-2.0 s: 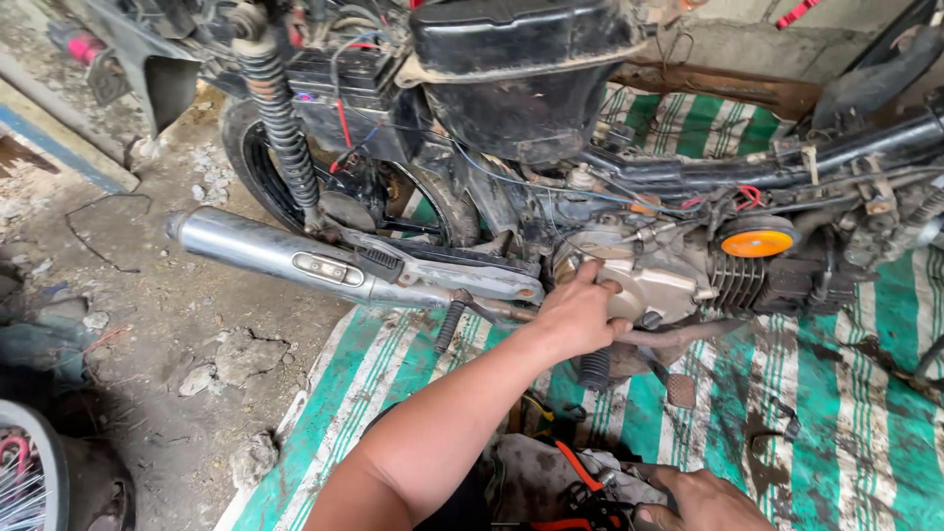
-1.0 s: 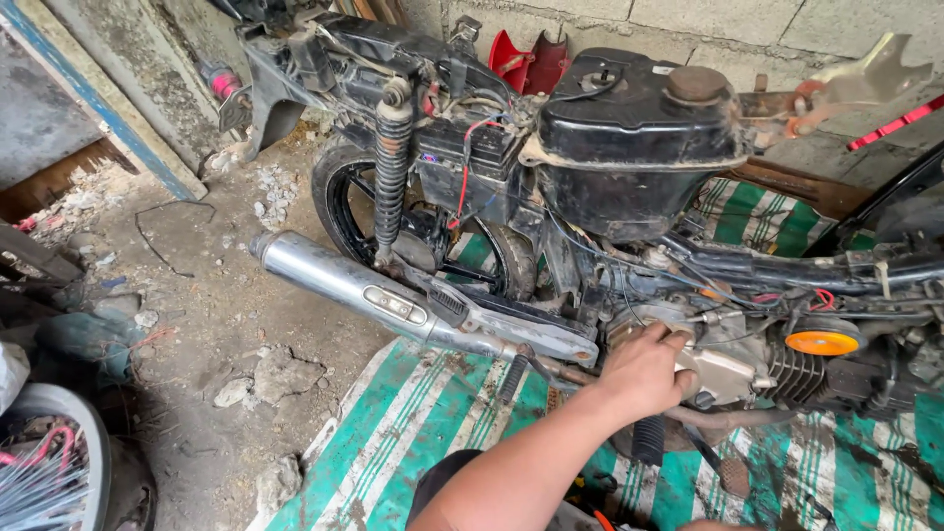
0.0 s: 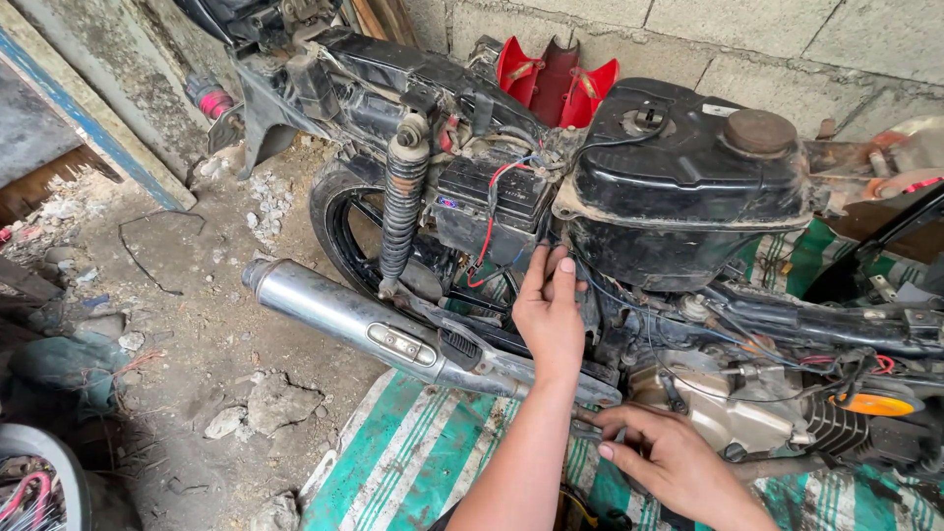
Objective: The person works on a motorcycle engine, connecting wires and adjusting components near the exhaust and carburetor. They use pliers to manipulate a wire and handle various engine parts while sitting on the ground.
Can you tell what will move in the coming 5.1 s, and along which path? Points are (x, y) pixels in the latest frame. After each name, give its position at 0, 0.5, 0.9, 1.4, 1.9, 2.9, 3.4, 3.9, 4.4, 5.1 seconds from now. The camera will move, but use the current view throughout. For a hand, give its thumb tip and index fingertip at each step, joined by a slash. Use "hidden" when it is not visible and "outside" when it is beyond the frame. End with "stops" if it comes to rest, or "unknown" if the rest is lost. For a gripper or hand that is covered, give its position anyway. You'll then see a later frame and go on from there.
thin black wire: (590, 280) (592, 275) (596, 256) (581, 232) (591, 230) (590, 266) (608, 299) (611, 291) (617, 301) (615, 316)
left hand: (564, 265)/(552, 247) (554, 260)/(545, 261) (561, 241)/(552, 237) (533, 220)/(527, 224) (530, 216)/(528, 212) (502, 199)/(502, 191) (489, 189)/(493, 186) (508, 201)/(506, 191) (557, 213)/(561, 208) (546, 208)/(542, 194)
right hand: (608, 450)/(599, 430) (610, 467)/(600, 446) (615, 479)/(606, 459) (604, 495)/(599, 477) (600, 500)/(594, 481) (742, 353)/(734, 358) (789, 368)/(783, 372) (839, 413)/(847, 394) (795, 421)/(806, 395) (787, 343)/(840, 337)

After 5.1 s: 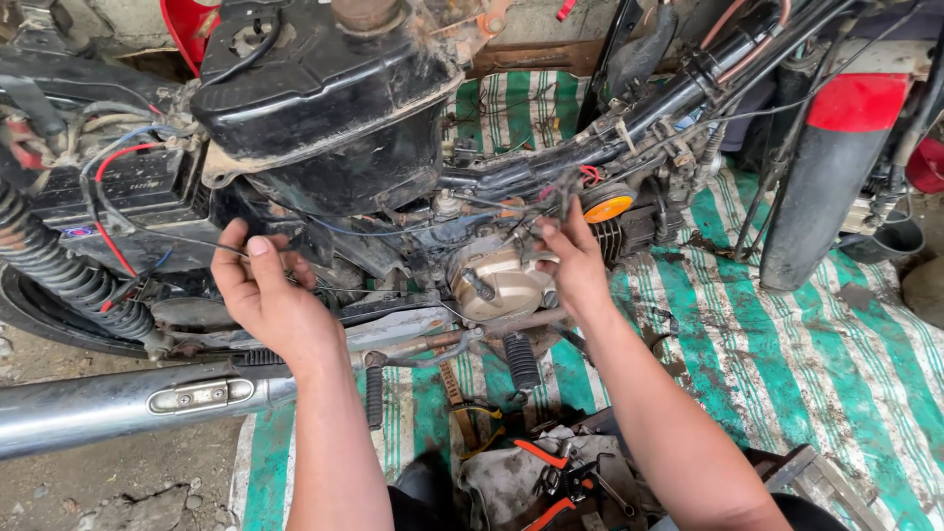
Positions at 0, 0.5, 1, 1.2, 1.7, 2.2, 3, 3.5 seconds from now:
thin black wire: (398, 298) (417, 284) (403, 265) (401, 265) (405, 274) (389, 266) (413, 253) (397, 221)
left hand: (250, 240)/(237, 226) (249, 243)/(218, 227) (255, 248)/(210, 224) (253, 249)/(208, 226) (262, 238)/(222, 223) (353, 239)/(342, 232) (552, 248)/(537, 219) (690, 134)/(688, 104)
right hand: (544, 229)/(576, 200) (499, 205)/(510, 201) (586, 162)/(548, 145) (606, 162)/(570, 154) (562, 192)/(551, 172) (582, 158)/(574, 128) (597, 413)/(593, 388) (585, 394)/(583, 372)

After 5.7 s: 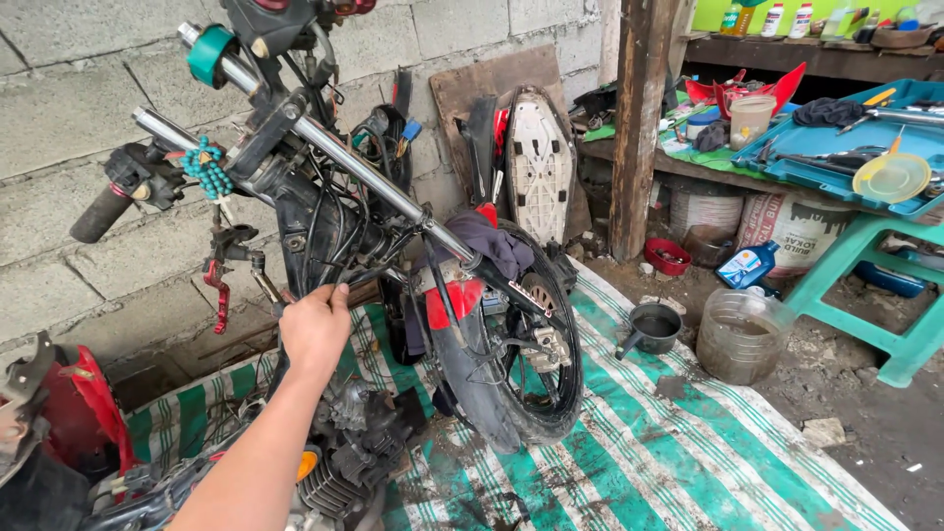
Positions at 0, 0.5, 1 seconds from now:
left hand: (342, 291)/(342, 295) (356, 307)/(353, 308) (300, 396)/(298, 379)

